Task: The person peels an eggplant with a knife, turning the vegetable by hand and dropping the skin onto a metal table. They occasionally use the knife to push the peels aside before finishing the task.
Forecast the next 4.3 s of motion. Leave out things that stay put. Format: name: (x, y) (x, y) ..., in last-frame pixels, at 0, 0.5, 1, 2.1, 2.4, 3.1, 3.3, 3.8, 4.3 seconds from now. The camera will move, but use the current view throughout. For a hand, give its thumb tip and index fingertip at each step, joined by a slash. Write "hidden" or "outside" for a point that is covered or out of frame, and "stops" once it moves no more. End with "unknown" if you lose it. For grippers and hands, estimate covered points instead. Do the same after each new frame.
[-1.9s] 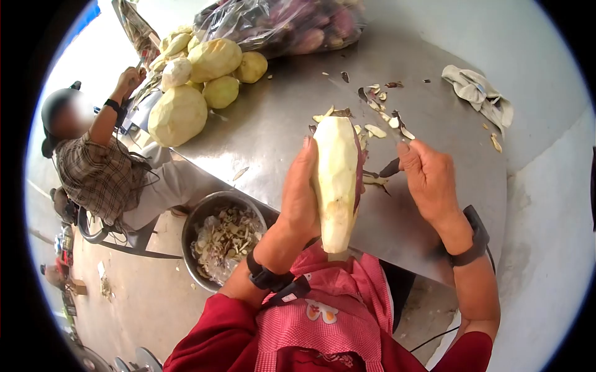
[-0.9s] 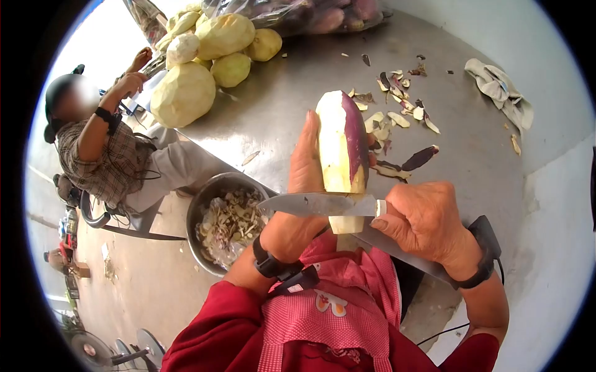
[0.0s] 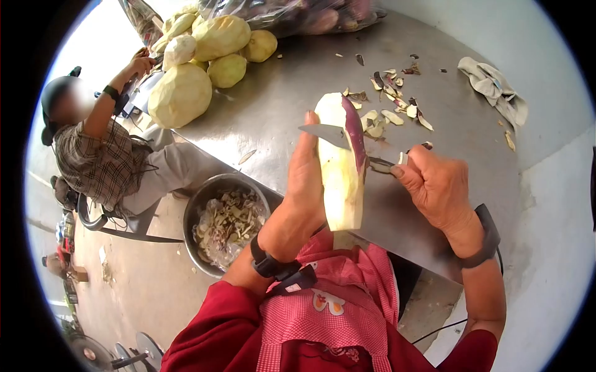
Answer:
partly peeled purple eggplant: (341, 162) (346, 167) (351, 171) (334, 158) (334, 160) (336, 161) (338, 164) (337, 164) (342, 159)
steel kitchen knife: (374, 152) (381, 145) (387, 143) (341, 205) (346, 195) (355, 178) (361, 168) (419, 105) (410, 130)
left hand: (305, 111)/(349, 114) (316, 114)/(358, 119) (327, 115)/(368, 126) (300, 114)/(341, 109) (301, 115)/(344, 113) (303, 118)/(346, 114) (303, 117)/(341, 111) (305, 109)/(349, 109) (306, 111)/(350, 108)
right hand: (390, 168)/(417, 173) (393, 164)/(420, 174) (393, 161)/(420, 169) (364, 220)/(397, 213) (366, 209)/(399, 204) (374, 195)/(404, 192) (378, 186)/(409, 185) (431, 128)/(426, 163) (414, 144)/(435, 157)

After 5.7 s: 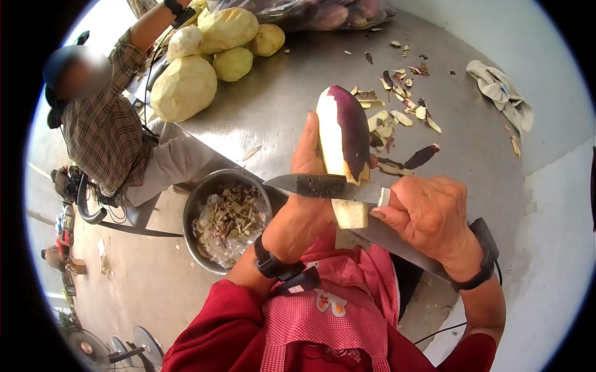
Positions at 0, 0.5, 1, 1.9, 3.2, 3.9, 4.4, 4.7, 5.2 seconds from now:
partly peeled purple eggplant: (345, 156) (347, 157) (359, 164) (361, 165) (366, 172) (354, 162) (343, 157) (346, 158) (348, 156)
steel kitchen knife: (354, 191) (365, 175) (372, 159) (418, 133) (428, 114) (418, 133) (348, 203) (356, 189) (365, 170)
left hand: (311, 111)/(355, 113) (310, 113)/(357, 116) (327, 116)/(368, 120) (331, 114)/(374, 121) (340, 118)/(369, 123) (323, 110)/(373, 112) (312, 106)/(363, 112) stops
right hand: (377, 206)/(406, 204) (386, 192)/(415, 192) (390, 179)/(418, 181) (424, 149)/(440, 158) (438, 135)/(449, 154) (430, 145)/(432, 157) (373, 219)/(404, 216) (376, 206)/(406, 203) (382, 189)/(407, 191)

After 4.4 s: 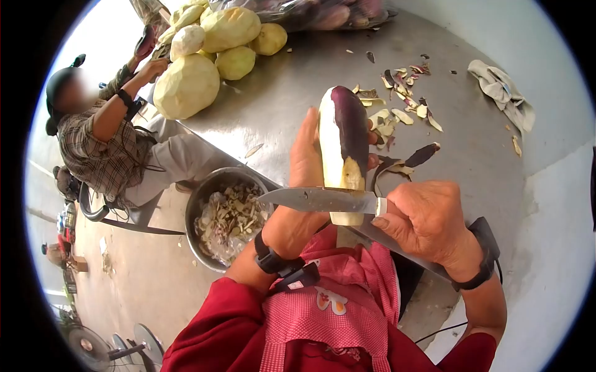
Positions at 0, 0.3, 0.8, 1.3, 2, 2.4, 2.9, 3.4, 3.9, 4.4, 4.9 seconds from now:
partly peeled purple eggplant: (344, 155) (347, 156) (349, 154) (350, 156) (351, 157) (353, 157) (367, 158) (361, 158) (364, 159) (363, 163) (367, 163)
steel kitchen knife: (348, 201) (356, 187) (365, 169) (413, 126) (372, 162) (386, 143) (378, 149) (396, 139) (380, 163) (398, 141) (402, 140)
left hand: (313, 105)/(364, 110) (315, 107)/(366, 114) (315, 106)/(364, 114) (321, 105)/(365, 108) (324, 105)/(372, 118) (328, 102)/(368, 113) (343, 104)/(380, 117) (328, 114)/(370, 123) (332, 113)/(371, 121) (334, 112)/(371, 125) (338, 110)/(371, 120)
right hand: (373, 216)/(403, 214) (376, 204)/(406, 201) (382, 187)/(407, 189) (421, 141)/(437, 156) (391, 179)/(418, 182) (402, 158)/(425, 164) (397, 170)/(425, 173) (407, 157)/(429, 163) (395, 181)/(424, 178) (409, 156)/(433, 163) (413, 155)/(437, 164)

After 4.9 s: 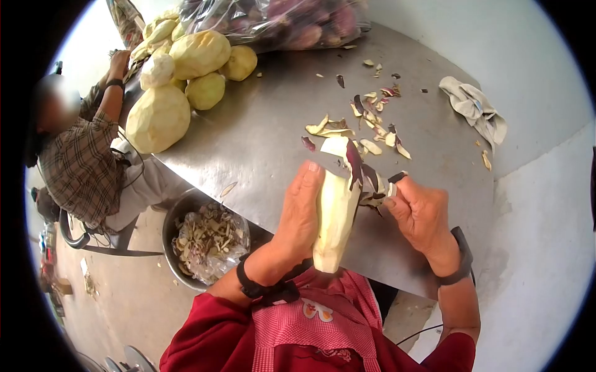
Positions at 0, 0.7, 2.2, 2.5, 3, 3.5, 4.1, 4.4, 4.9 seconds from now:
partly peeled purple eggplant: (337, 205) (337, 209) (313, 194) (315, 194) (317, 196) (321, 201) (321, 201) (322, 202) (326, 203)
steel kitchen knife: (370, 179) (379, 174) (334, 231) (342, 221) (353, 198) (359, 189) (349, 205) (356, 193) (389, 164)
left hand: (308, 157)/(341, 160) (320, 162)/(336, 152) (281, 151)/(325, 154) (278, 153)/(330, 158) (282, 155)/(335, 157) (292, 156)/(343, 166) (292, 157)/(341, 161) (298, 157)/(343, 162) (300, 155)/(347, 164)
right hand: (380, 195)/(403, 200) (389, 189)/(409, 196) (349, 245)/(380, 236) (355, 234)/(385, 228) (366, 216)/(390, 215) (370, 204)/(395, 207) (362, 223)/(387, 221) (366, 210)/(391, 212) (400, 180)/(408, 194)

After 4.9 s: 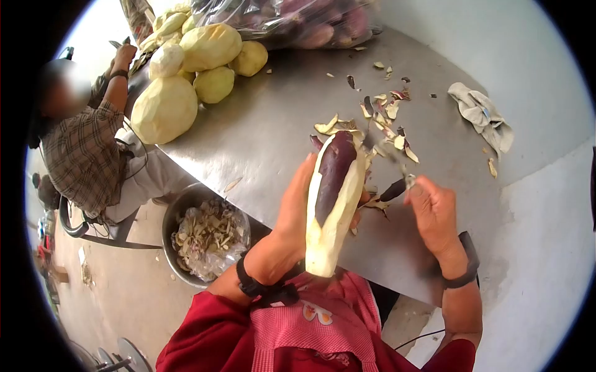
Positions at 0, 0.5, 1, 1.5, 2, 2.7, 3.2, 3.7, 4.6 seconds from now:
partly peeled purple eggplant: (333, 203) (339, 209) (342, 210) (344, 212) (349, 214) (339, 209) (337, 188) (321, 179) (322, 187)
steel kitchen knife: (399, 166) (408, 156) (389, 187) (412, 169) (403, 163) (409, 162) (385, 174) (347, 219) (368, 185)
left hand: (309, 152)/(357, 163) (320, 158)/(363, 175) (321, 160)/(361, 173) (324, 160)/(365, 174) (329, 165)/(364, 174) (315, 156)/(364, 162) (304, 139)/(350, 145) (291, 133)/(339, 142) (293, 143)/(337, 149)
right hand: (410, 183)/(417, 197) (413, 174)/(428, 187) (403, 199)/(418, 209) (422, 180)/(429, 198) (415, 178)/(429, 192) (412, 175)/(426, 192) (400, 194)/(413, 202) (366, 233)/(385, 224) (379, 205)/(400, 209)

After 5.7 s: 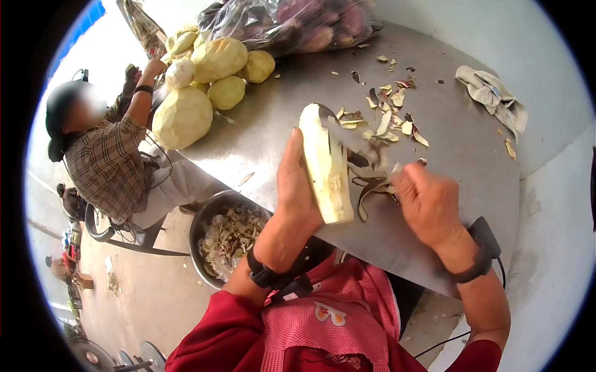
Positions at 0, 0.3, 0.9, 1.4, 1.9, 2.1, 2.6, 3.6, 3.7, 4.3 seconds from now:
partly peeled purple eggplant: (326, 164) (325, 165) (326, 170) (331, 174) (324, 173) (323, 174) (327, 177) (331, 176) (331, 178) (339, 183)
steel kitchen knife: (375, 157) (356, 181) (367, 165) (403, 139) (353, 189) (354, 186) (383, 151) (404, 144) (385, 156) (413, 132)
left hand: (291, 130)/(328, 125) (293, 130)/(333, 127) (295, 135)/(331, 136) (299, 136)/(342, 135) (289, 130)/(338, 138) (291, 131)/(339, 136) (296, 132)/(341, 141) (300, 133)/(344, 138) (301, 132)/(347, 138) (310, 133)/(353, 139)
right hand: (388, 181)/(411, 187) (375, 200)/(397, 201) (383, 184)/(406, 188) (409, 155)/(427, 169) (372, 209)/(399, 207) (372, 205)/(399, 204) (394, 172)/(417, 180) (404, 164)/(425, 177) (395, 175)/(417, 186) (420, 149)/(436, 166)

